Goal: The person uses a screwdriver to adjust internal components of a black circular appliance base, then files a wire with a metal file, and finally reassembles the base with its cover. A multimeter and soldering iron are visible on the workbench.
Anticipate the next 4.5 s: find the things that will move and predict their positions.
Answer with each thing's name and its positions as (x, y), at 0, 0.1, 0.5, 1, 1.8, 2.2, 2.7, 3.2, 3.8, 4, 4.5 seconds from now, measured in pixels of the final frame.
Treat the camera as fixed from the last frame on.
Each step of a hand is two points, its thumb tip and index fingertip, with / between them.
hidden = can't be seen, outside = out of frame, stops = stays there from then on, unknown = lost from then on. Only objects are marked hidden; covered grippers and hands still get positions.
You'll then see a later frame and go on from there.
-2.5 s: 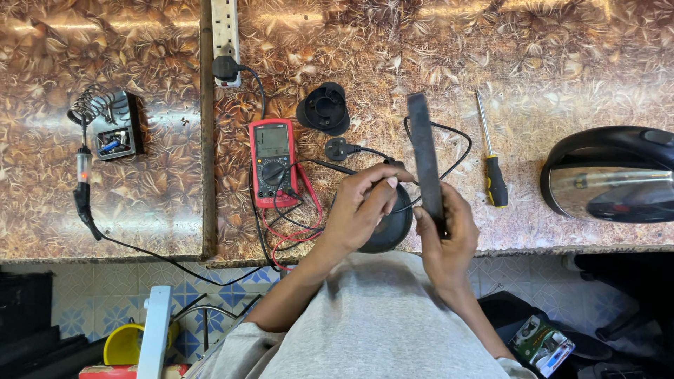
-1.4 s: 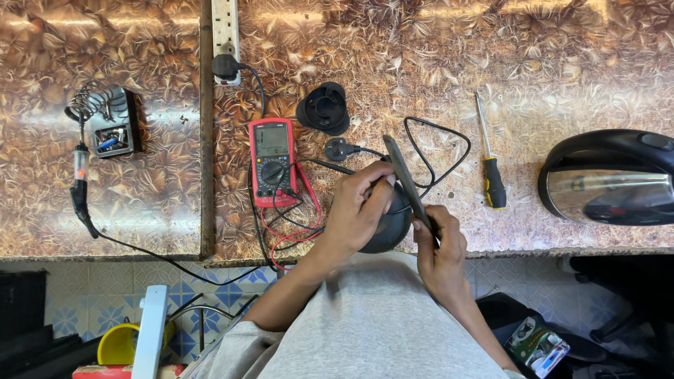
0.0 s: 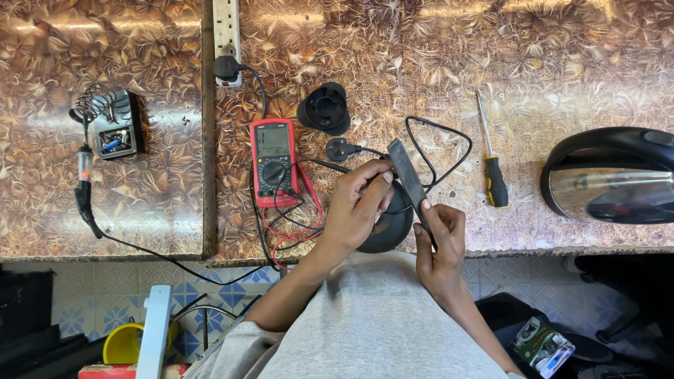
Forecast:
flat metal file: (415, 192) (413, 189) (409, 180) (418, 177) (415, 177) (420, 172) (424, 180) (430, 182) (438, 186) (440, 185) (417, 185)
black connector with wires and power cord: (379, 177) (379, 177) (378, 171) (390, 169) (389, 164) (398, 166) (385, 171) (377, 189) (369, 185) (368, 187) (381, 189)
left hand: (387, 176)/(404, 173) (389, 178)/(405, 181) (385, 176)/(402, 180) (396, 183)/(415, 182) (396, 181)/(411, 180) (404, 183)/(421, 179) (392, 181)/(411, 182) (392, 182)/(406, 187) (383, 177)/(396, 190) (385, 177)/(405, 175) (394, 182)/(405, 198)
right hand: (421, 223)/(425, 198) (421, 222)/(423, 199) (419, 216)/(420, 192) (430, 201)/(443, 176) (416, 209)/(435, 179) (408, 209)/(433, 176) (429, 196)/(438, 170) (441, 189)/(443, 171) (446, 194)/(450, 176) (442, 199)/(457, 176) (424, 202)/(434, 175)

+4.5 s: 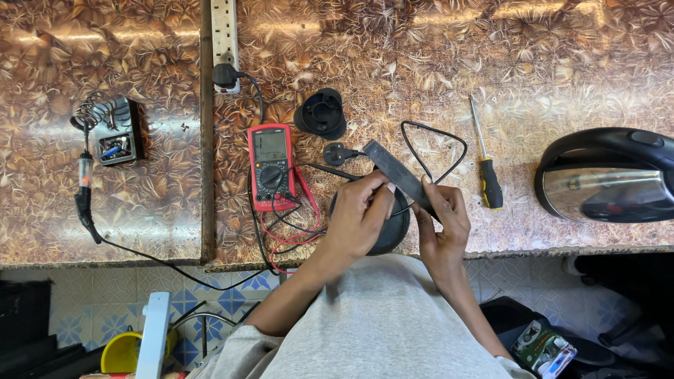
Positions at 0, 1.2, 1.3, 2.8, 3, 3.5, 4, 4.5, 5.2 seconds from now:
flat metal file: (411, 186) (416, 189) (414, 188) (412, 201) (413, 200) (414, 192) (422, 193) (418, 191) (476, 193)
black connector with wires and power cord: (376, 191) (362, 189) (361, 191) (365, 187) (368, 188) (384, 173) (387, 170) (389, 179) (349, 163)
left hand: (389, 184)/(400, 199) (382, 183)/(396, 187) (386, 186)/(397, 195) (382, 183)/(401, 174) (386, 184)/(404, 176) (394, 189)/(410, 183) (389, 186)/(408, 179) (400, 196)/(407, 214) (344, 173)/(360, 155)
right hand: (418, 203)/(427, 176) (423, 209)/(431, 181) (421, 208)/(428, 181) (414, 208)/(422, 211) (414, 207)/(420, 210) (416, 204)/(422, 206) (414, 215)/(424, 212) (428, 201)/(414, 214) (485, 207)/(481, 207)

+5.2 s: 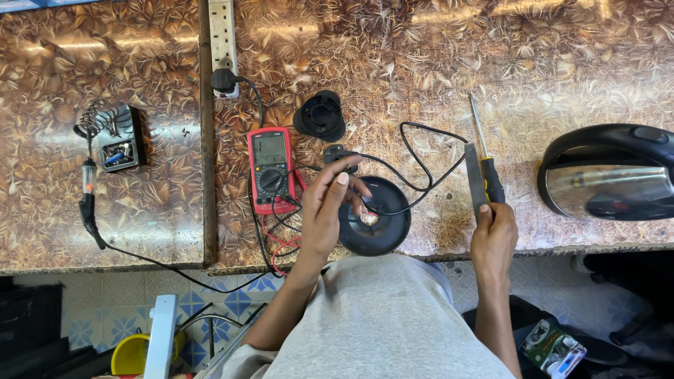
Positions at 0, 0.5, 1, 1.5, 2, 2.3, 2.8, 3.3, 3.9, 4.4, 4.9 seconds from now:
flat metal file: (478, 194) (482, 206) (455, 187) stops
black connector with wires and power cord: (349, 166) (345, 161) (363, 163) (378, 173) (386, 179) (390, 184) (396, 186) (395, 193) (396, 197) (396, 201) (392, 200)
left hand: (344, 177)/(360, 158) (339, 172)/(352, 157) (376, 186)/(378, 174) (375, 182)/(366, 166) (377, 180)/(386, 150) (386, 186)/(395, 155) (394, 191)/(400, 160) (392, 186)/(405, 164) (397, 192)/(410, 178) (393, 197)/(410, 183) (389, 197)/(407, 190)
right hand: (488, 207)/(485, 206) (490, 220)/(492, 212) (454, 182)/(457, 175) (401, 189)/(397, 185) (412, 187)/(412, 181) (414, 184)/(413, 181) (417, 181)/(416, 180) (413, 186)/(414, 186) (412, 190)/(412, 189) (410, 194)/(410, 192) (406, 195)/(405, 191)

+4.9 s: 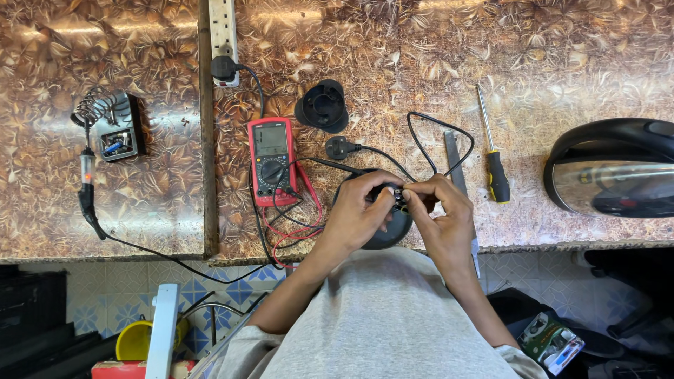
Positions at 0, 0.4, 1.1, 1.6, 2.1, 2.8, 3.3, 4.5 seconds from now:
black and yellow screwdriver: (492, 149) (492, 149) (491, 152) (437, 133) (425, 127) (422, 186) (418, 190) (417, 189)
black connector with wires and power cord: (392, 195) (389, 196) (378, 189) (364, 189) (363, 189) (340, 171) stops
left hand: (390, 191)/(408, 184) (387, 192)/(406, 185) (370, 183)/(389, 174) (361, 165)/(378, 163) (372, 164)/(373, 179) (331, 139)/(341, 140) (330, 142)/(338, 144) (323, 140)/(336, 142)
right hand: (407, 190)/(405, 185) (403, 191)/(401, 187) (486, 183)/(506, 169) (452, 158)/(465, 143) (435, 150)/(448, 136) (448, 210)/(461, 189) (445, 213)/(457, 194) (444, 214)/(456, 196)

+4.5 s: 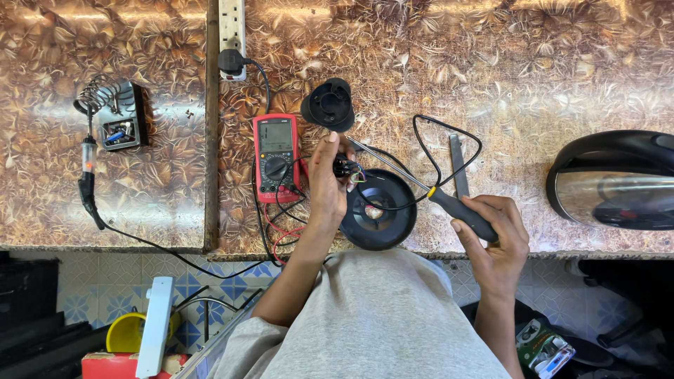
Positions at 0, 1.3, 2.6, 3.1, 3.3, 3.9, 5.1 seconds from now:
black and yellow screwdriver: (429, 191) (472, 225) (460, 225) (462, 226) (460, 225) (458, 223) (469, 225)
black connector with wires and power cord: (344, 167) (362, 168) stops
left hand: (334, 137)/(346, 140) (362, 169)/(377, 160) (364, 177)/(379, 161) (364, 174)/(380, 161) (364, 174)/(380, 161) (364, 172)/(377, 165) (367, 158)/(371, 168)
right hand: (454, 216)/(467, 199) (521, 260)/(555, 253) (523, 267)/(526, 246) (524, 271)/(528, 246) (521, 271)/(526, 247) (513, 271)/(521, 246) (533, 278)/(542, 248)

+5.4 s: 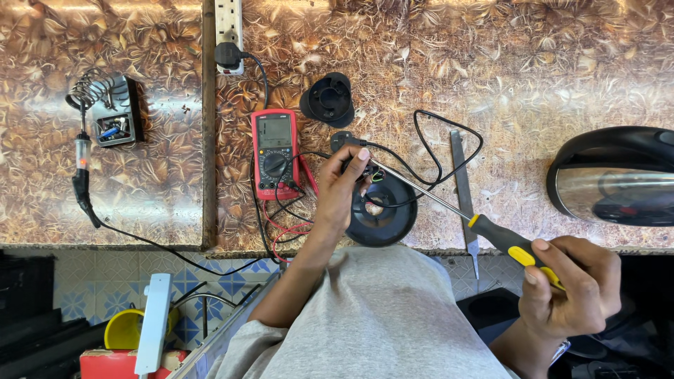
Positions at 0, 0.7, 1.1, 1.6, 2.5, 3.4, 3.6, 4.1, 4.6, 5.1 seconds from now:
black and yellow screwdriver: (471, 220) (466, 216) (472, 216) (488, 222) (470, 223) (469, 219) (469, 219) (456, 222) (458, 217) (459, 210)
left hand: (366, 153)/(368, 165) (366, 149)/(370, 160) (367, 150)/(369, 162) (364, 161)/(377, 155) (361, 162)/(381, 149) (363, 161)/(385, 152) (364, 162)/(386, 152) (364, 161)/(385, 148) (360, 161)/(379, 145) (356, 160)/(378, 144)
right hand: (534, 272)/(544, 243) (520, 270)/(534, 257) (529, 267)/(546, 251) (554, 274)/(568, 259) (531, 271)/(548, 261) (530, 267)/(548, 257) (530, 266)/(547, 256) (483, 263)/(512, 265) (506, 265)/(531, 245) (517, 256)/(521, 230)

